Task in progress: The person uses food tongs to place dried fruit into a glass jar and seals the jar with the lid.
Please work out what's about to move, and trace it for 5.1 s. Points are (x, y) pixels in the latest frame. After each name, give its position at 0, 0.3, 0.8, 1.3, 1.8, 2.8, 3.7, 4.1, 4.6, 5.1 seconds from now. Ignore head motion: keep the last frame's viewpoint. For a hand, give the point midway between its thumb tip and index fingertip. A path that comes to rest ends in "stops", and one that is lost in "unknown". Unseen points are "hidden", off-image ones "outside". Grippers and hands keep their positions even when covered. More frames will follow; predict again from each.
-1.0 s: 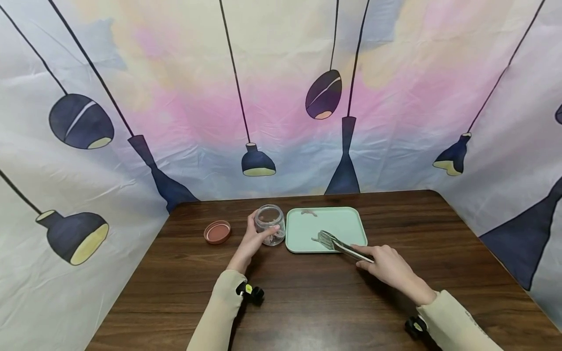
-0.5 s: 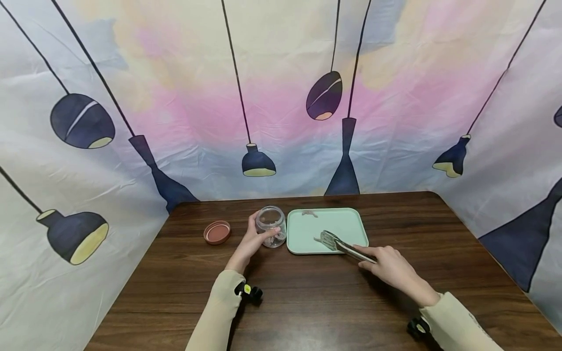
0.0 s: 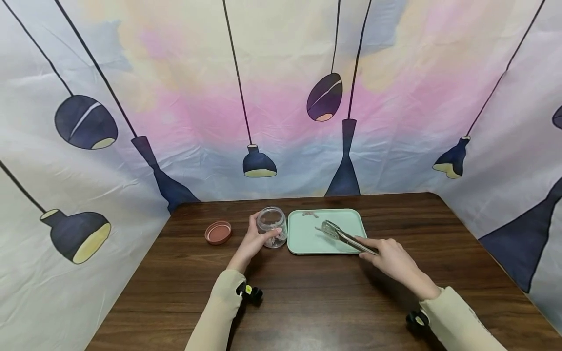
metal food tongs: (349, 239) (353, 225) (336, 214) (309, 209) (295, 216) (295, 218) (306, 213) (317, 204) (327, 201) (333, 202)
thin dried fruit piece: (319, 229) (321, 212) (305, 202) (280, 200) (263, 208) (264, 212) hidden hidden hidden hidden
right hand: (352, 246) (354, 232) (337, 222) (309, 216) (294, 221) (295, 223) (303, 218) (313, 211) (323, 207) (329, 206)

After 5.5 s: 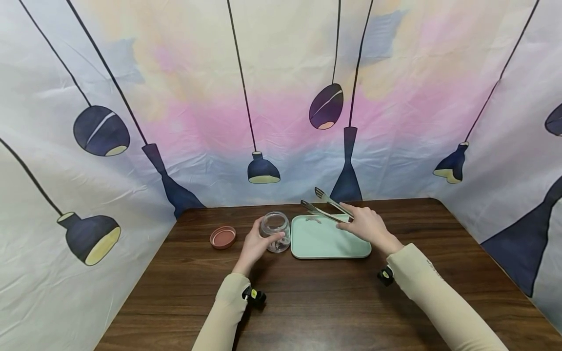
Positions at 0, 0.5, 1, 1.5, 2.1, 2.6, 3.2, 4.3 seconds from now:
metal food tongs: (335, 212) (332, 216) (334, 226) (337, 229) (337, 233) (332, 232) (334, 231) (333, 217)
curved dried fruit piece: (313, 220) (313, 220) (313, 220) (313, 220) (313, 220) (313, 220) (311, 221) (304, 207)
right hand: (331, 215) (329, 222) (331, 230) (335, 233) (336, 235) (330, 235) (329, 234) (329, 221)

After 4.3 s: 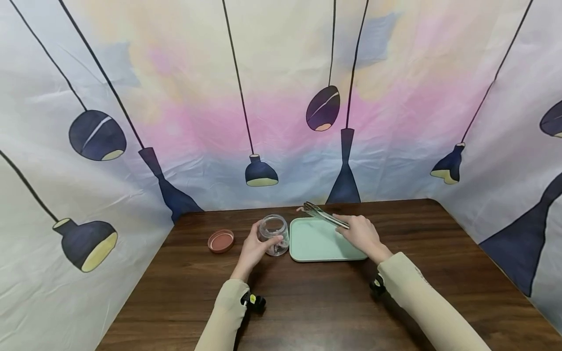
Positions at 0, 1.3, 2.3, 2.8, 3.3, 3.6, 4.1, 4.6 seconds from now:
metal food tongs: (331, 218) (331, 230) (331, 230) (333, 224) (328, 221) (325, 214) (314, 208) (304, 219)
curved dried fruit piece: (302, 209) (308, 222) (308, 222) (308, 214) (301, 209) (296, 202) (280, 194) (272, 208)
right hand: (327, 223) (326, 234) (328, 233) (329, 228) (326, 225) (322, 219) (313, 214) (305, 224)

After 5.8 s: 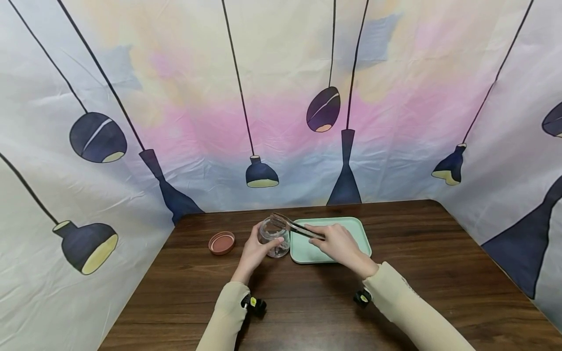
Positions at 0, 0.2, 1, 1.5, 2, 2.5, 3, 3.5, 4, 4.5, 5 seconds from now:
metal food tongs: (301, 229) (301, 229) (306, 227) (313, 225) (341, 216) (378, 220) (395, 223) (394, 224) (391, 225) (390, 228) (386, 233)
right hand: (300, 234) (301, 233) (303, 232) (313, 229) (341, 222) (378, 226) (396, 230) (395, 232) (392, 233) (391, 238) (379, 248)

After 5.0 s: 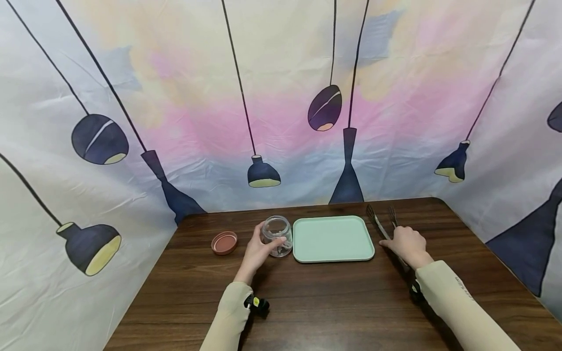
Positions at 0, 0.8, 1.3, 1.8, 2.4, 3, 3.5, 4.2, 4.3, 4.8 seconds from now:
right hand: (382, 247) (382, 237) (384, 230) (362, 221) (321, 225) (282, 229) (271, 231) stops

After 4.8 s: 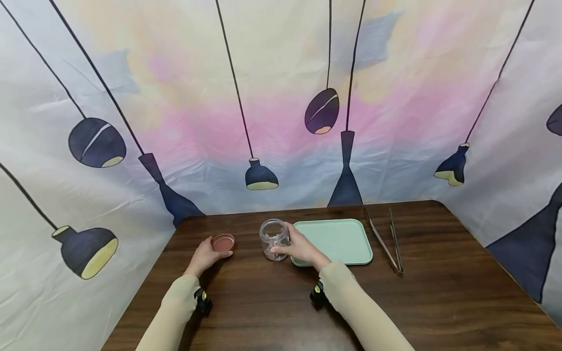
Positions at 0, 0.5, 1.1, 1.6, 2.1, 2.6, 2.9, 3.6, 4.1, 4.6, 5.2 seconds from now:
reddish-brown jar lid: (223, 244) (231, 241) (246, 233) (247, 229) (258, 222) (276, 225) stops
left hand: (213, 245) (223, 240) (238, 232) (241, 226) (256, 220) (276, 224) (279, 225) (268, 228) stops

